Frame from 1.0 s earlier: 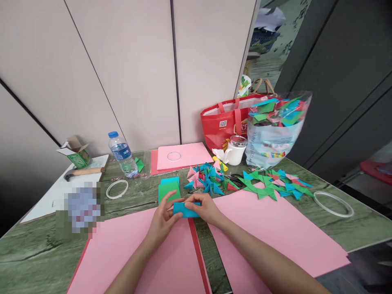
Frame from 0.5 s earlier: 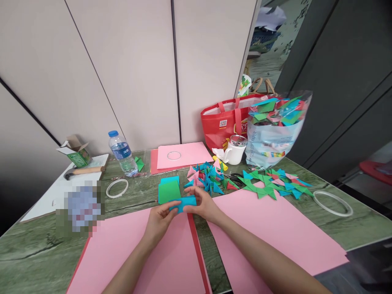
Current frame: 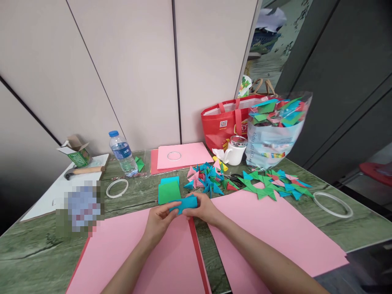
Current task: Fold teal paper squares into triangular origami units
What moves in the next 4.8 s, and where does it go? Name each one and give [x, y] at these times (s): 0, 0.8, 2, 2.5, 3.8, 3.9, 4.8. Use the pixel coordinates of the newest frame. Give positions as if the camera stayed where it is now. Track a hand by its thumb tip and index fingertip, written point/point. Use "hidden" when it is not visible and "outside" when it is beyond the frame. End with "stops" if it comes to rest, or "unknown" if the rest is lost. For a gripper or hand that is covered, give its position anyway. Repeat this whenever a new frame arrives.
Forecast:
teal paper square: [184, 204] [178, 203] [176, 210] [181, 204] [184, 213] stops
left hand: [179, 211]/[181, 204] [178, 209]/[175, 199] [177, 208]/[178, 196] [177, 205]/[167, 187] [183, 210]/[186, 207] [183, 209]/[186, 206] [181, 207]/[183, 205]
right hand: [183, 213]/[186, 204] [185, 209]/[185, 201] [182, 216]/[178, 208] [184, 204]/[183, 203] [184, 208]/[183, 196] [184, 207]/[183, 198] [184, 208]/[184, 202]

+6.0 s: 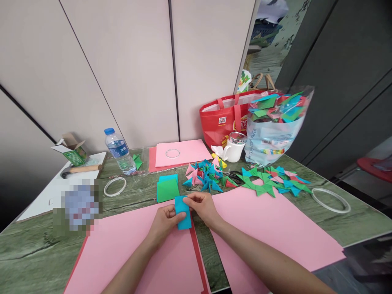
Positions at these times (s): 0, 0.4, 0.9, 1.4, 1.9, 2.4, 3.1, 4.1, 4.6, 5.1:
teal paper square: [183, 212] [182, 212] [183, 211] [183, 211] [179, 206] [185, 220] [182, 213] [190, 196] [187, 199] [178, 197]
left hand: [187, 214]/[189, 209] [184, 213]/[189, 210] [185, 214]/[189, 210] [186, 212]/[186, 213] [180, 207]/[180, 212] [188, 217]/[185, 223] [184, 212]/[180, 219] [178, 208]/[175, 190] [178, 208]/[180, 200] [172, 200]/[165, 187]
right hand: [184, 199]/[184, 203] [184, 199]/[185, 203] [185, 198]/[185, 203] [185, 197]/[186, 202] [184, 199]/[185, 196] [184, 212]/[180, 205] [190, 193]/[188, 189] [194, 188]/[196, 185] [187, 210]/[185, 183] [187, 202]/[189, 185]

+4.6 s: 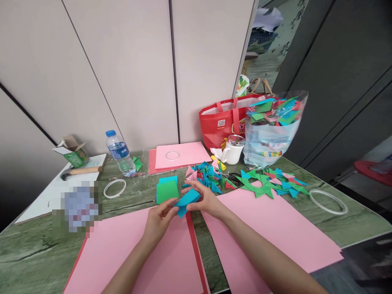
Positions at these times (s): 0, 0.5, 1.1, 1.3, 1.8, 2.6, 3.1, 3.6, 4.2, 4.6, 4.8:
teal paper square: [187, 200] [178, 198] [179, 200] [181, 200] [181, 200] [178, 196] [178, 196] [178, 197] stops
left hand: [178, 209]/[180, 201] [172, 201]/[166, 188] [182, 218]/[184, 204] [182, 221]/[184, 207] [181, 217]/[184, 214] [178, 206]/[166, 188] [176, 205]/[167, 189] [178, 206]/[173, 194] [179, 206]/[174, 195] [180, 209]/[178, 202] [182, 211]/[178, 199]
right hand: [188, 211]/[185, 184] [187, 203]/[189, 186] [186, 203]/[183, 198] [186, 203]/[183, 198] [187, 202]/[183, 198] [182, 206]/[184, 199] [180, 209]/[183, 203] [181, 208]/[182, 204] [181, 206]/[185, 205] [183, 210]/[183, 201] [184, 210]/[183, 202]

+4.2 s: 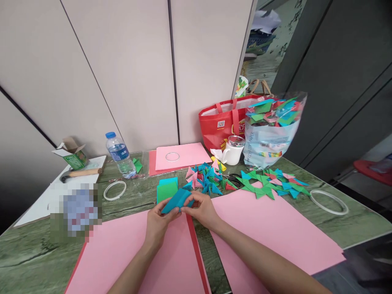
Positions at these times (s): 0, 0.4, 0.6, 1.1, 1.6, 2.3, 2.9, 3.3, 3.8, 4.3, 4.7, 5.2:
left hand: [180, 208]/[175, 197] [181, 211]/[178, 204] [183, 214]/[178, 200] [179, 210]/[172, 193] [175, 210]/[168, 193] [171, 203]/[171, 197] [177, 208]/[177, 196] [182, 210]/[178, 197] [182, 210]/[179, 198] [182, 211]/[180, 204] [181, 209]/[178, 201] [179, 207]/[176, 201]
right hand: [182, 208]/[185, 207] [184, 212]/[183, 203] [184, 212]/[184, 203] [188, 210]/[184, 203] [195, 203]/[186, 202] [182, 214]/[176, 206] [181, 205]/[186, 201] [181, 206]/[187, 202] [181, 205]/[187, 203] [181, 204]/[185, 202] [182, 205]/[184, 197] [183, 204]/[186, 194]

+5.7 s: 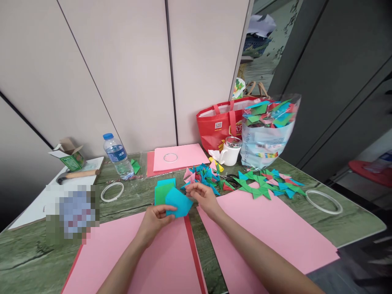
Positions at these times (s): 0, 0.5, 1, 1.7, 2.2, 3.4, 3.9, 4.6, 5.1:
teal paper square: [178, 203] [179, 208] [182, 214] [184, 211] [175, 201] [178, 198] [178, 198] [176, 196] [175, 197]
left hand: [177, 216]/[178, 211] [171, 206]/[163, 191] [173, 207]/[175, 208] [178, 211]/[176, 191] [167, 205]/[169, 193] [177, 211]/[175, 198] [175, 207]/[175, 198] [177, 210]/[176, 203] [173, 209]/[172, 203]
right hand: [191, 191]/[188, 191] [183, 207]/[179, 203] [180, 205]/[180, 198] [179, 206]/[186, 200] [179, 218]/[175, 210] [179, 205]/[183, 203] [179, 205]/[183, 201] [178, 208]/[183, 200] [185, 203]/[191, 194]

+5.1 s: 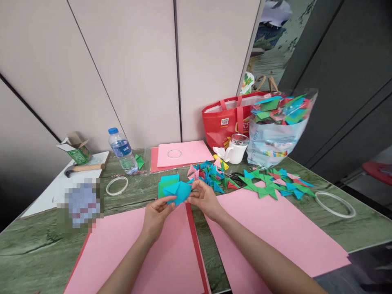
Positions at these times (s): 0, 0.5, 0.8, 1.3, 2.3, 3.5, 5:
teal paper square: [178, 192] [184, 210] [183, 201] [176, 201] [180, 194] [175, 194] [174, 194]
left hand: [176, 204]/[176, 198] [178, 209]/[178, 205] [175, 202]/[177, 192] [170, 198]/[171, 192] [180, 206]/[177, 191] [179, 206]/[175, 193] [177, 206]/[176, 196]
right hand: [189, 199]/[195, 190] [185, 206]/[182, 202] [186, 199]/[184, 196] [185, 211]/[179, 204] [181, 202]/[185, 201] [182, 202]/[182, 198] [185, 202]/[183, 199]

